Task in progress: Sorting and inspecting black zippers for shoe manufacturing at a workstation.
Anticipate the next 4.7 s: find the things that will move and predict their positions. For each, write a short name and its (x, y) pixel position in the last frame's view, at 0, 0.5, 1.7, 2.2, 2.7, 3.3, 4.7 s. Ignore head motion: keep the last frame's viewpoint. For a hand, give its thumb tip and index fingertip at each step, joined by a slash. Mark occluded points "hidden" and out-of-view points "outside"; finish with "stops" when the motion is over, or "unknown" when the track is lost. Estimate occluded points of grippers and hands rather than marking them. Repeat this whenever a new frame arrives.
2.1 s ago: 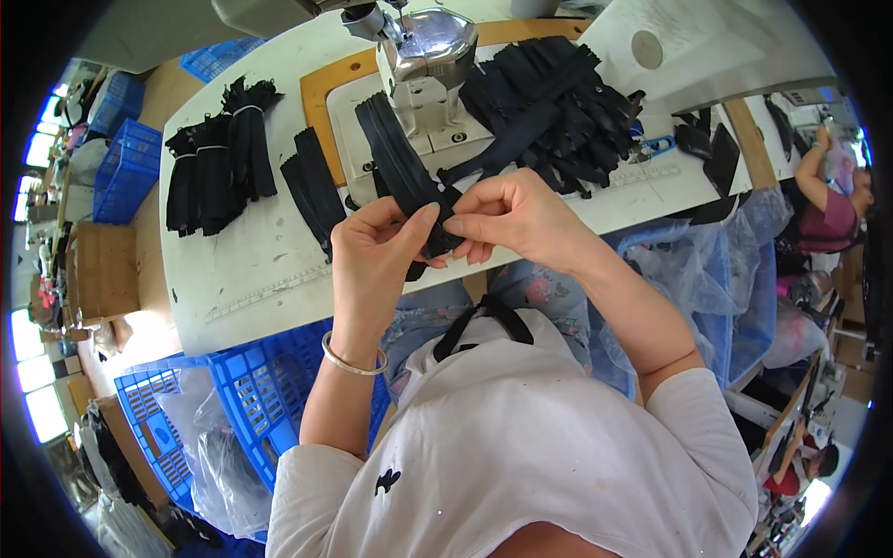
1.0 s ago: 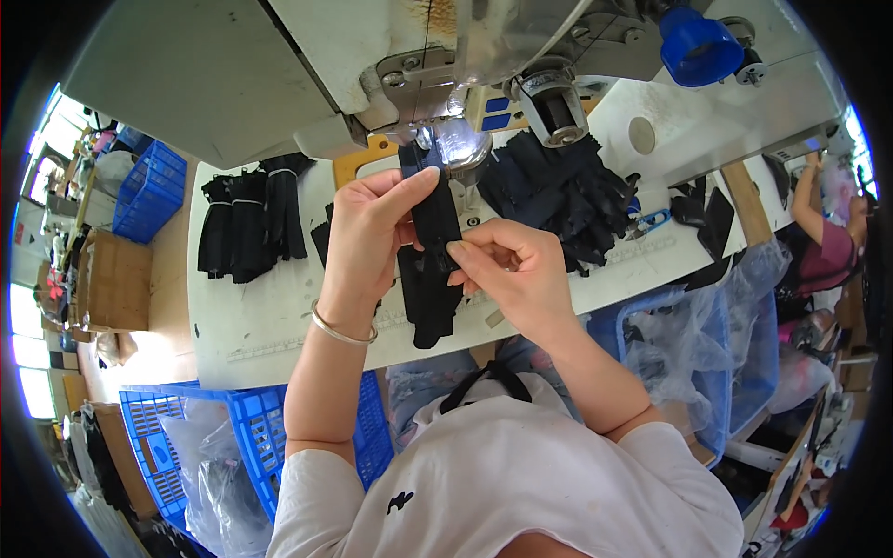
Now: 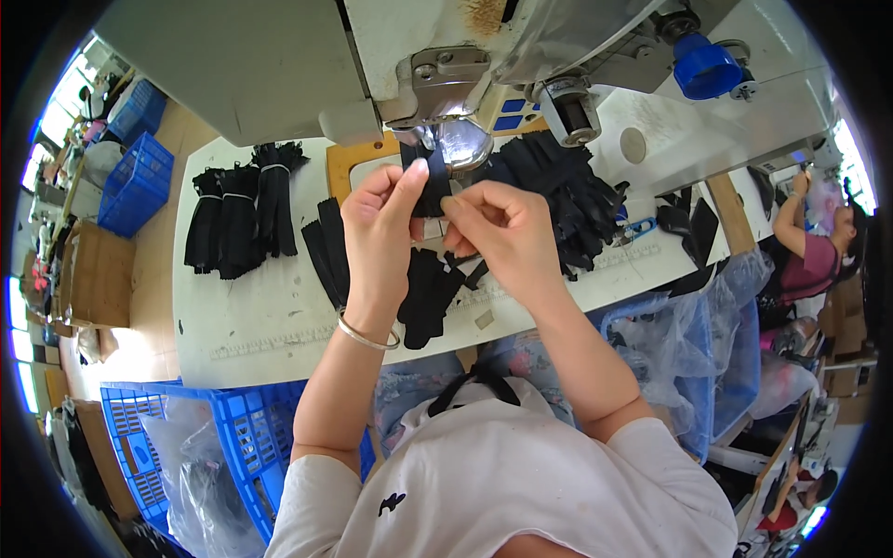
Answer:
black zipper: (428, 174) (411, 152) (341, 255) stops
black zipper: (524, 220) (524, 220) (511, 267) (585, 250) (477, 290) (476, 278) (410, 267)
left hand: (419, 165)/(419, 195) (401, 120)/(405, 131) (507, 295)/(505, 308) (532, 237)/(531, 211) (467, 283)/(464, 291) (427, 318)/(422, 308) (434, 292)/(423, 321)
right hand: (447, 205)/(447, 219) (498, 250)/(491, 260) (533, 329)/(534, 316) (564, 305)/(573, 278) (506, 359)/(495, 352) (512, 324)/(508, 320) (452, 302)/(455, 299)

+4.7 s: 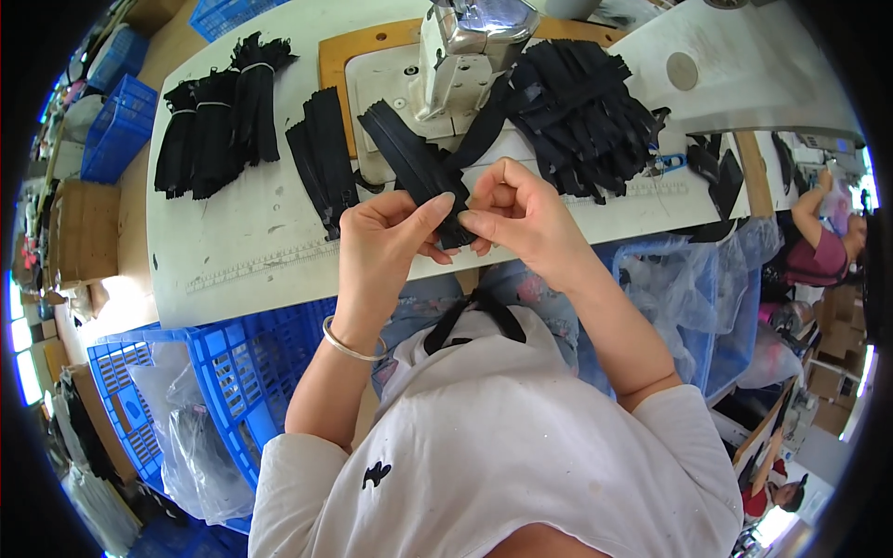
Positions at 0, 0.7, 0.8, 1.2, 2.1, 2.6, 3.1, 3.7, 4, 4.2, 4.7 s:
black zipper: (416, 167) (412, 107) (433, 95) (457, 82) (451, 59) (453, 32) (418, 26) (325, 151) stops
black zipper: (484, 128) (484, 128) (484, 128) (484, 128) (484, 128) (484, 128) (484, 128) (556, 114) (598, 79) (749, 126) (514, 194)
left hand: (446, 197)/(430, 232) (420, 125)/(423, 153) (423, 108)/(433, 133) (438, 60)/(454, 84) (439, 85)/(429, 128) (424, 18)/(435, 35) (399, 2)/(409, 15) (329, 176)/(313, 183) (539, 188)/(535, 134) (551, 178)/(569, 153) (522, 212)/(506, 242)
right hand: (468, 210)/(471, 207) (469, 209)/(470, 219) (472, 201)/(473, 210) (472, 166)/(475, 180) (474, 133)/(471, 148) (475, 60)/(470, 82) (548, 122)/(545, 117) (562, 108)/(550, 97) (593, 98)/(587, 111) (715, 128)/(707, 115) (534, 270)/(531, 244)

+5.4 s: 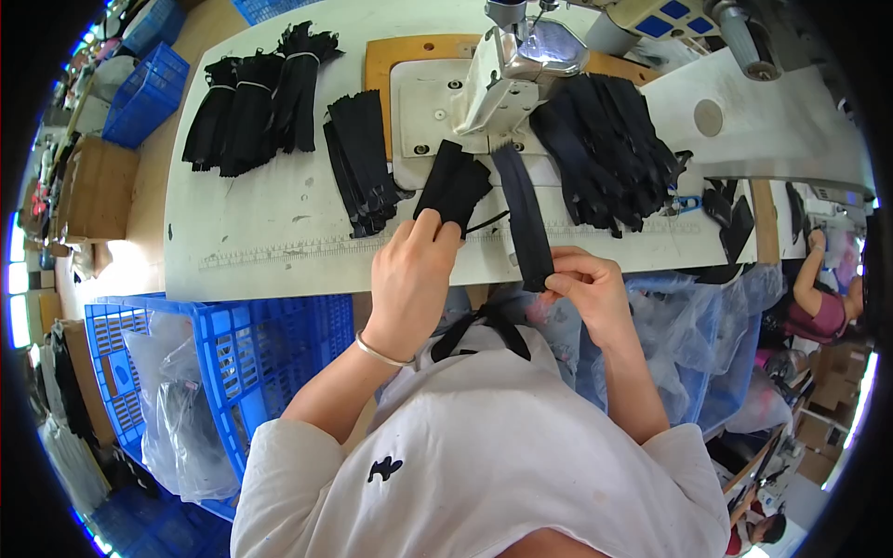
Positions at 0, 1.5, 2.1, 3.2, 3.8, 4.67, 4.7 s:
black zipper: (526, 216) (522, 217) (457, 178) (460, 137) (498, 111) (502, 83) (500, 84)
left hand: (451, 250)/(448, 228) (440, 225)/(433, 216) (440, 203)/(460, 218) (473, 156)/(460, 191) (491, 87)/(493, 120) (503, 112)/(499, 136) (502, 114)/(501, 137)
right hand: (547, 277)/(541, 261) (542, 267)/(541, 260) (483, 231)/(482, 233) (498, 222)/(494, 230) (509, 197)/(508, 206) (516, 149)/(507, 162) (515, 150)/(505, 163)

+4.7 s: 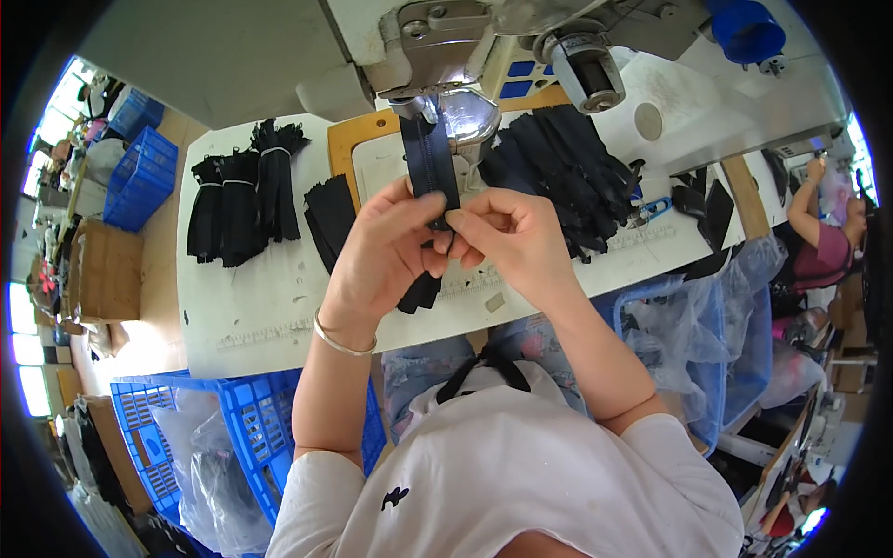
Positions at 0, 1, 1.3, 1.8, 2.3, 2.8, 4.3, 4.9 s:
black zipper: (430, 163) (422, 133) (411, 118) (341, 228) (350, 217) stops
black zipper: hidden hidden hidden (547, 188) (506, 273) (470, 295) (412, 229) (419, 224)
left hand: (440, 188)/(444, 208) (405, 111)/(408, 117) (392, 109)/(398, 112) (350, 248)/(335, 250) (513, 279)/(517, 293) (456, 273)/(449, 285) (447, 265)/(431, 294) (436, 235)/(433, 263)
right hand: (458, 216)/(455, 228) (502, 210)/(498, 217) (580, 200)/(571, 198) (555, 171)/(571, 181) (524, 327)/(520, 310) (510, 343)/(503, 338) (464, 281)/(467, 287) (463, 285)/(466, 298)

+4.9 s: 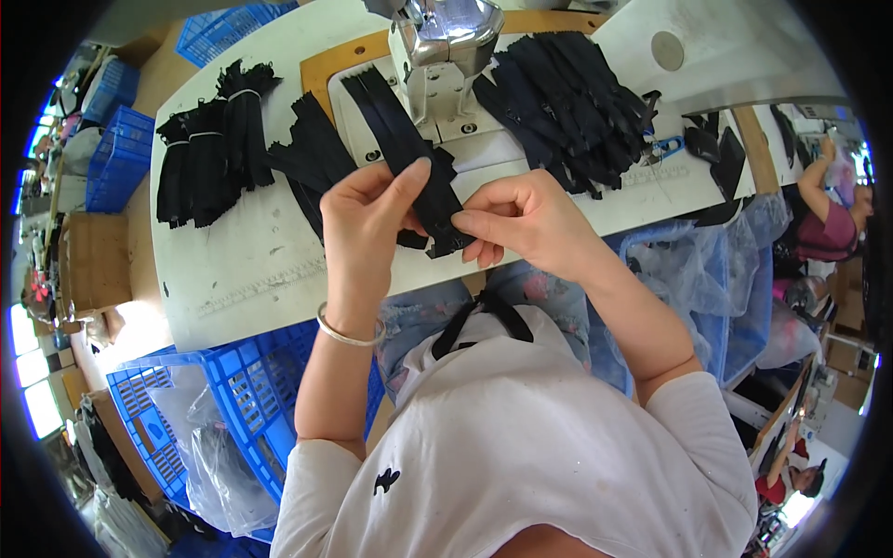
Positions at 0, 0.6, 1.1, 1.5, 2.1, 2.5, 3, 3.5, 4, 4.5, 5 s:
black zipper: (405, 153) (418, 105) (425, 101) (425, 93) (418, 75) (403, 48) (349, 42) (323, 151) stops
black zipper: hidden hidden hidden hidden hidden hidden hidden (527, 107) (489, 195) (466, 165) (432, 172)
left hand: (426, 165)/(423, 198) (414, 88)/(397, 133) (418, 58)/(403, 102) (418, 58)/(408, 101) (405, 67)/(406, 106) (378, 20)/(388, 25) (323, 28)/(335, 48) (328, 178)/(317, 192) (504, 186)/(480, 213) (414, 227)/(394, 213) (402, 214)/(391, 216)
right hand: (460, 222)/(463, 238) (460, 179)/(465, 193) (458, 154)/(460, 171) (455, 147)/(455, 162) (450, 118)/(453, 137) (469, 109)/(472, 133) (589, 150)/(587, 143) (526, 105)/(541, 92) (530, 253)/(528, 248) (505, 217)/(497, 191) (484, 228)/(483, 222)

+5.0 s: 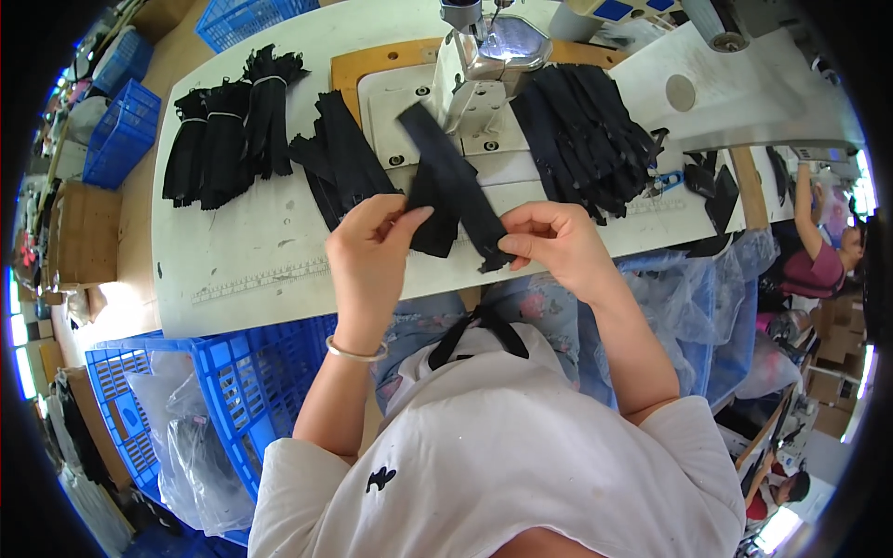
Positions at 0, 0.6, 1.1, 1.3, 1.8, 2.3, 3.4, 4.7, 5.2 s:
black zipper: (455, 181) (420, 188) (419, 176) (417, 173) (438, 119) (458, 109) (461, 80) (350, 145) (355, 160)
black zipper: hidden hidden hidden hidden hidden hidden hidden (571, 137) (660, 148)
left hand: (419, 220)/(408, 221) (414, 204)/(431, 226) (447, 204)/(441, 234) (445, 201)/(441, 230) (450, 124)/(455, 152) (468, 77)/(479, 96) (448, 52)/(451, 84) (406, 168)/(402, 170) (563, 196)/(560, 167)
right hand: (501, 240)/(498, 235) (456, 226)/(463, 230) (470, 223)/(471, 235) (472, 222)/(474, 236) (494, 200)/(498, 208) (495, 164)/(494, 179) (486, 98)/(481, 117) (559, 145)/(566, 138) (659, 163)/(662, 152)

